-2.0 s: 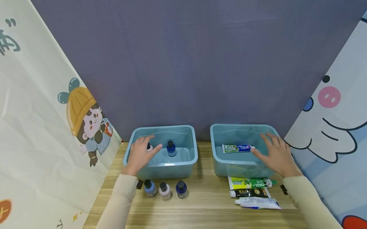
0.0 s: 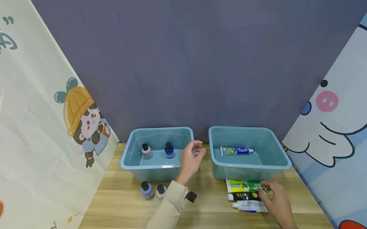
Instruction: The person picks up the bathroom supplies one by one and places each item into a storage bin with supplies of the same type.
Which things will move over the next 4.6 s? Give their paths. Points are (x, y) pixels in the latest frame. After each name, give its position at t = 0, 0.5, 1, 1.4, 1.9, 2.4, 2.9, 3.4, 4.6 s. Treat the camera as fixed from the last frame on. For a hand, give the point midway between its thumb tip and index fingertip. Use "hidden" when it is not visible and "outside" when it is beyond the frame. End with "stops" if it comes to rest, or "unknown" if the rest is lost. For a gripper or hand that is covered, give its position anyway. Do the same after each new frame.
left hand: (206, 147) (215, 150) stops
right hand: (263, 189) (267, 198) (265, 204) (266, 210) (265, 210) (266, 213) (264, 213) stops

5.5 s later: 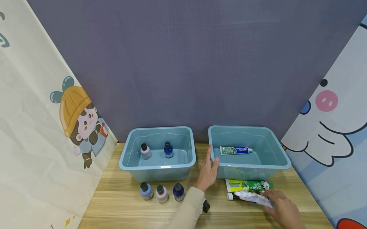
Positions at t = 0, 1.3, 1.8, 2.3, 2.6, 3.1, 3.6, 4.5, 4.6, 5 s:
white toothpaste tube: (255, 198) (257, 182) (260, 177) (262, 167) (260, 161) (256, 152) (252, 147) (250, 143) (249, 143) (246, 141)
right hand: (266, 204) (270, 188) (271, 181) (274, 171) (275, 166) (269, 156) (265, 150) (262, 146) (261, 145) (258, 144)

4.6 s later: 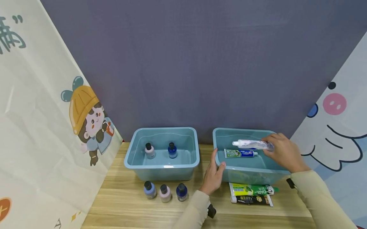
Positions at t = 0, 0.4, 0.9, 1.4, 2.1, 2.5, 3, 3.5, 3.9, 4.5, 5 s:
white toothpaste tube: (253, 144) (250, 143) (247, 142) (245, 143) (243, 144) (241, 146) (240, 148) (240, 151) (240, 154) (240, 157) (247, 162)
right hand: (266, 147) (262, 146) (259, 144) (256, 145) (254, 146) (253, 147) (251, 149) (252, 153) (253, 155) (254, 155) (249, 148)

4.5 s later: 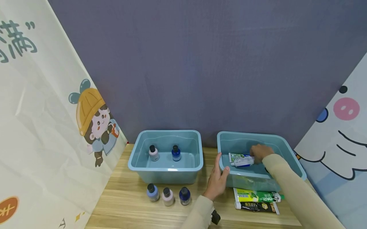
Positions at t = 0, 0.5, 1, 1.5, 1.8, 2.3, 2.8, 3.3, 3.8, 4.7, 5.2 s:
white toothpaste tube: (245, 162) (251, 167) stops
right hand: (260, 160) (255, 153) (255, 149) (263, 154) (269, 162) (271, 177) (266, 191) (261, 202) (260, 211) (259, 214) (259, 214)

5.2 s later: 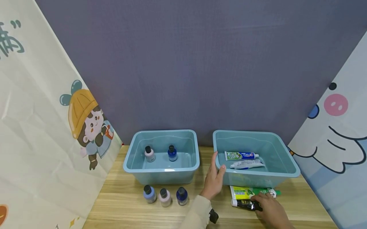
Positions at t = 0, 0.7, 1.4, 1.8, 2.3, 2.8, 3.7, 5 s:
black toothpaste tube: (251, 205) (251, 205) (251, 203) (251, 201) (252, 198) (253, 196) (253, 191) (254, 183)
right hand: (255, 210) (255, 210) (257, 209) (258, 206) (260, 203) (260, 200) (261, 195) (264, 186)

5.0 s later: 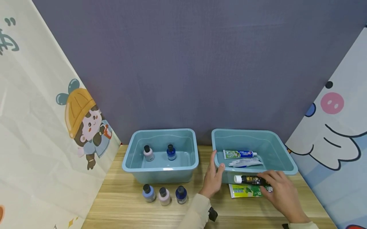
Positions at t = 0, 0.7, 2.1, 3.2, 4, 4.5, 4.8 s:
black toothpaste tube: (252, 181) (254, 174) (256, 156) (255, 146) (252, 143) (250, 142) (248, 142)
right hand: (262, 184) (264, 177) (265, 159) (263, 149) (259, 144) (257, 143) (255, 143)

